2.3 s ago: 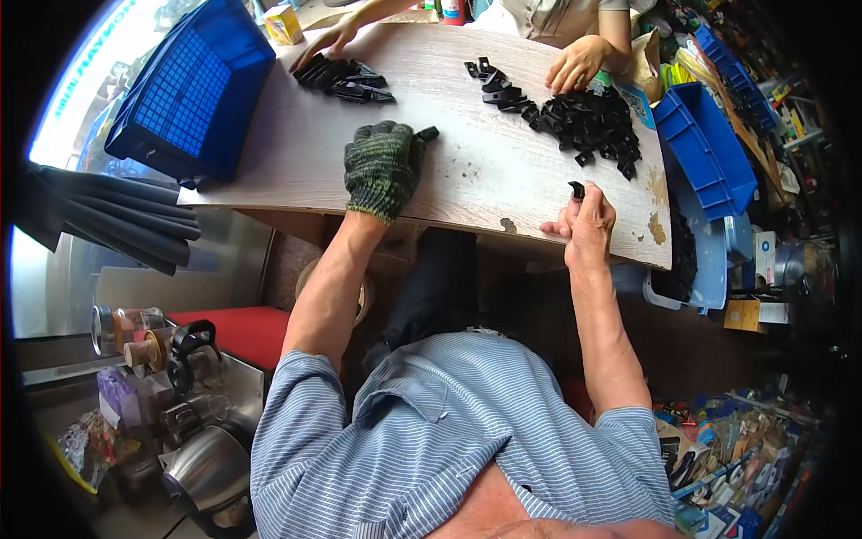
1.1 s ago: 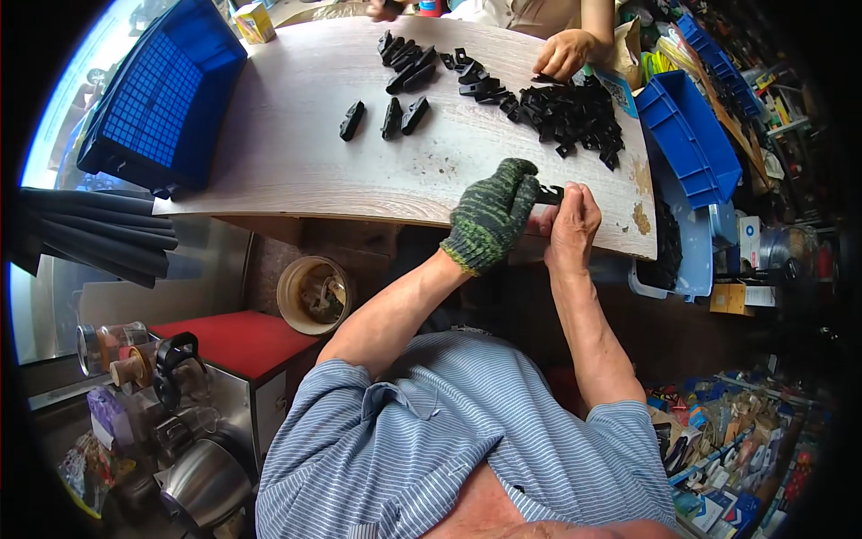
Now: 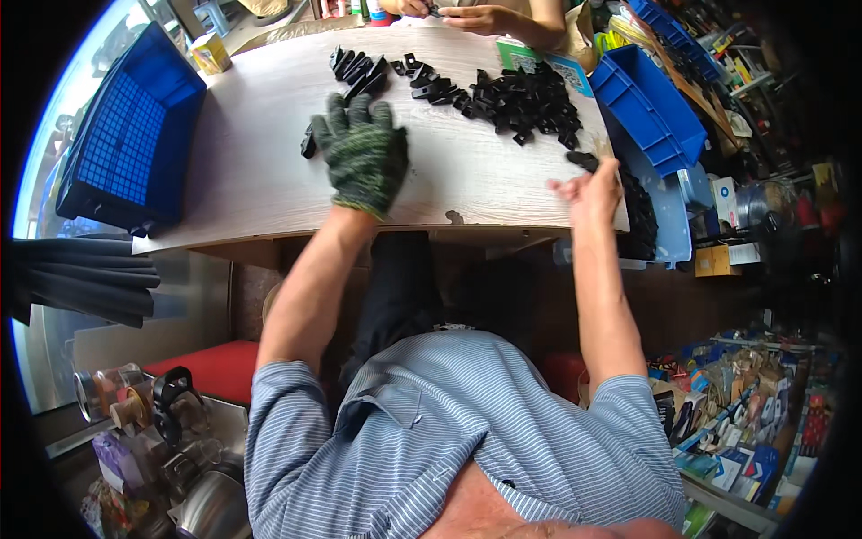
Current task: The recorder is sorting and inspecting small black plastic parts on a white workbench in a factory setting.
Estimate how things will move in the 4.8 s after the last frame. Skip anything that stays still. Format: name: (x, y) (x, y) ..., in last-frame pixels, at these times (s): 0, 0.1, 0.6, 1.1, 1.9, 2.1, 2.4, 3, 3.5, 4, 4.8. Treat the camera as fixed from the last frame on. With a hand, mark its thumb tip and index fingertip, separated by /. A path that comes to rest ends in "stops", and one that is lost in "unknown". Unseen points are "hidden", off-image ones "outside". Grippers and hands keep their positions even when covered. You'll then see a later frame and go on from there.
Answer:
long black plastic clip body: (583, 160) (611, 163) hidden hidden hidden hidden hidden hidden hidden hidden hidden
long black plastic clip body: hidden hidden (434, 142) (436, 144) (439, 147) (459, 156) (519, 189) (516, 187) (569, 171) (606, 160) hidden
small black plastic bracket: hidden hidden (565, 142) (576, 147) (520, 177) (527, 175) (530, 177) (526, 180) hidden hidden hidden
long black plastic clip body: (346, 133) (346, 133) (346, 133) (346, 133) (346, 133) (346, 133) (346, 133) (346, 133) (346, 133) (359, 124) (377, 112)
left hand: (407, 133)/(389, 107) (381, 134)/(376, 110) (427, 165)/(448, 142) (454, 167)/(454, 144) (455, 161)/(445, 142) (452, 168)/(447, 161) (505, 191)/(504, 181) (520, 188)/(515, 167) (533, 186)/(530, 170) (373, 139)/(359, 120) (381, 126)/(379, 112)
right hand: (604, 157)/(589, 174) (639, 157)/(623, 172) (569, 135)/(578, 147) (572, 140)/(575, 151) (527, 163)/(524, 188) (533, 168)/(527, 183) (544, 168)/(530, 184) (541, 172)/(533, 189) (549, 173)/(543, 195) (624, 157)/(609, 168) (563, 130)/(570, 146)

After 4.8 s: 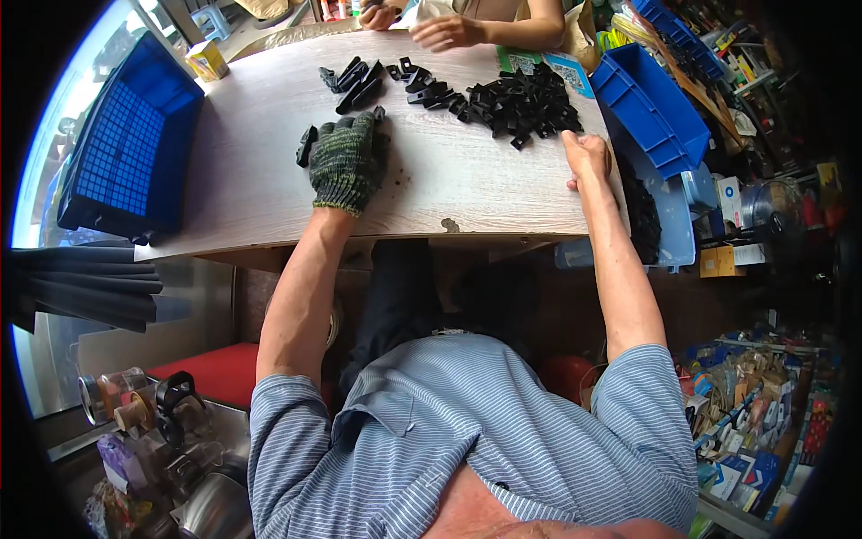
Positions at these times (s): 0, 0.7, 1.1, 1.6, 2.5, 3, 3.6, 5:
long black plastic clip body: (373, 119) (382, 133) (382, 133) (438, 152) (519, 186) hidden hidden hidden
small black plastic bracket: hidden (506, 184) (491, 170) (516, 175) hidden hidden hidden hidden
long black plastic clip body: (306, 146) (306, 146) (306, 146) (306, 146) (306, 146) (358, 150) (386, 142) (479, 188)
small black plastic bracket: hidden hidden hidden hidden hidden hidden (528, 141) (505, 173)
left hand: (377, 133)/(376, 118) (497, 185)/(498, 168) (486, 169)/(485, 164) (431, 162)/(428, 158) (449, 157)/(433, 139) (351, 161)/(353, 152) (392, 146)/(383, 137) (471, 188)/(473, 185)
right hand: (563, 133)/(570, 149) (506, 169)/(501, 191) (495, 168)/(486, 180) (526, 160)/(514, 183) (536, 164)/(527, 183) (597, 146)/(590, 162) (531, 139)/(534, 146) (517, 161)/(499, 173)

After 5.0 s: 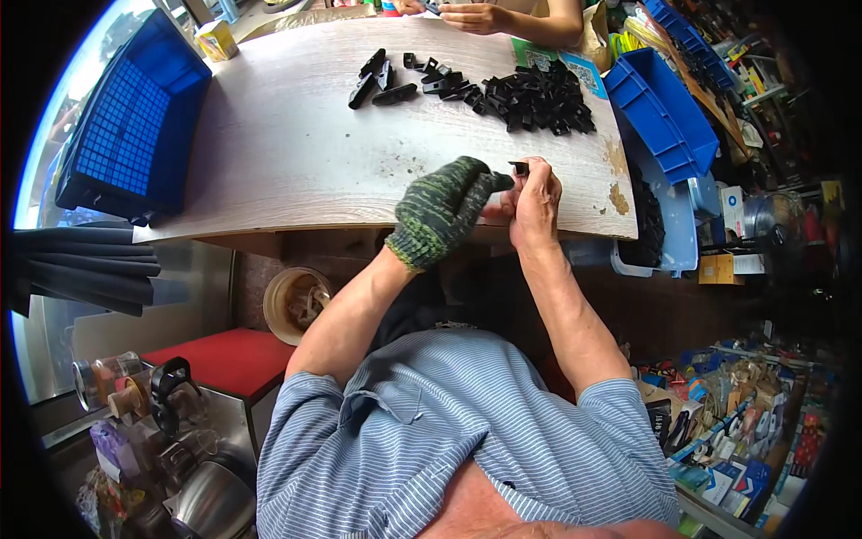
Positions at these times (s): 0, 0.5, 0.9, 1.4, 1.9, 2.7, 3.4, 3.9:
long black plastic clip body: (496, 182) (561, 163) (598, 154) hidden hidden hidden hidden hidden
long black plastic clip body: (395, 94) (395, 94) (393, 92) (450, 148) (450, 148) (436, 150) (442, 139) (525, 183)
small black plastic bracket: hidden hidden hidden hidden hidden (519, 172) (533, 173) (540, 176)
left hand: (487, 181)/(488, 178) (525, 176)/(516, 156) (409, 102)/(394, 89) (449, 153)/(444, 146) (449, 151)/(442, 146) (516, 153)/(511, 151) (443, 148)/(429, 137) (511, 183)/(511, 175)
right hand: (533, 157)/(514, 168) (534, 163)/(528, 185) (618, 157)/(604, 177) (551, 126)/(553, 138) (524, 118)/(534, 127) (525, 164)/(524, 178) (543, 158)/(532, 177) (553, 164)/(539, 182)

